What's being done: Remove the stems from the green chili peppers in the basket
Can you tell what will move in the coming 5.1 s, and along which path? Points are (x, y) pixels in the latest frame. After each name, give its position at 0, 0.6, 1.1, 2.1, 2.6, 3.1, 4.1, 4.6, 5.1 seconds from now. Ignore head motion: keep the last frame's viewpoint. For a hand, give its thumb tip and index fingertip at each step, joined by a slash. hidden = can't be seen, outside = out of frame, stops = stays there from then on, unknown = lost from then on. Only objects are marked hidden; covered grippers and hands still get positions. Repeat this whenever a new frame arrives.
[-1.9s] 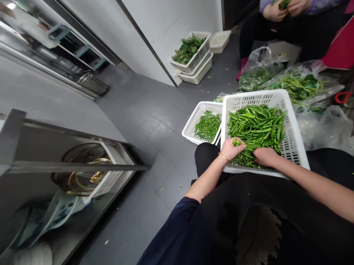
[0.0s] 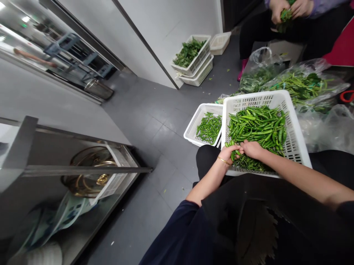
handful of green chili peppers: (234, 151) (238, 149) (238, 148) (241, 149) (245, 152) (245, 147) (245, 150) (248, 146) (239, 150)
left hand: (241, 146)/(240, 148) (251, 155)/(243, 153) (251, 151)/(247, 149) (249, 157)/(242, 152) (260, 156)/(252, 155) (257, 151)/(251, 150) (257, 153)/(254, 152) (260, 154)/(253, 151) (250, 149)/(246, 146)
right hand: (243, 148)/(244, 147) (250, 151)/(252, 153) (249, 154)/(253, 158) (244, 154)/(246, 159) (264, 146)/(260, 144) (260, 155)/(258, 158) (268, 148)/(265, 147) (258, 148)/(258, 151) (245, 135)/(249, 132)

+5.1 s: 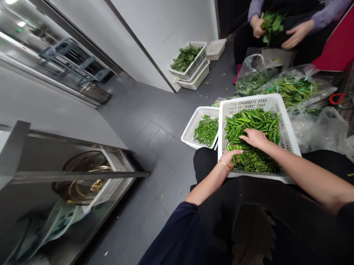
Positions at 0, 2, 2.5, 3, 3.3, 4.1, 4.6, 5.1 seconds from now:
handful of green chili peppers: hidden hidden hidden (244, 149) (244, 157) (234, 150) (242, 146) (243, 149)
left hand: (246, 151)/(242, 148) (253, 159)/(253, 157) (256, 156)/(253, 158) (250, 146)/(244, 149) (246, 151)/(241, 155) (244, 145)/(239, 147) (251, 147)/(247, 149) (254, 155)/(250, 153)

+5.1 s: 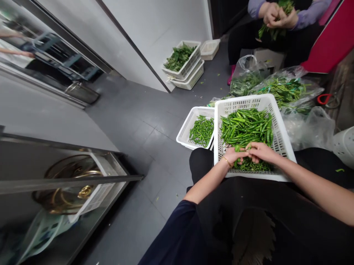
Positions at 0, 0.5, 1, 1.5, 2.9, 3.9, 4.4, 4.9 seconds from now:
handful of green chili peppers: (239, 149) (236, 159) (235, 156) (231, 155) (234, 154) (228, 140) (239, 153) (225, 146)
left hand: (249, 154)/(246, 153) (246, 156)/(243, 157) (243, 149)/(239, 154) (238, 152)/(235, 150) (244, 152)/(241, 152) (241, 149)/(239, 144) (248, 160)/(245, 156) (234, 146)/(231, 143)
right hand: (246, 150)/(247, 152) (245, 150)/(246, 147) (244, 158)/(245, 160) (238, 140)/(237, 139) (251, 146)/(254, 147) (246, 161)/(250, 161) (250, 161)/(252, 166) (241, 146)/(243, 145)

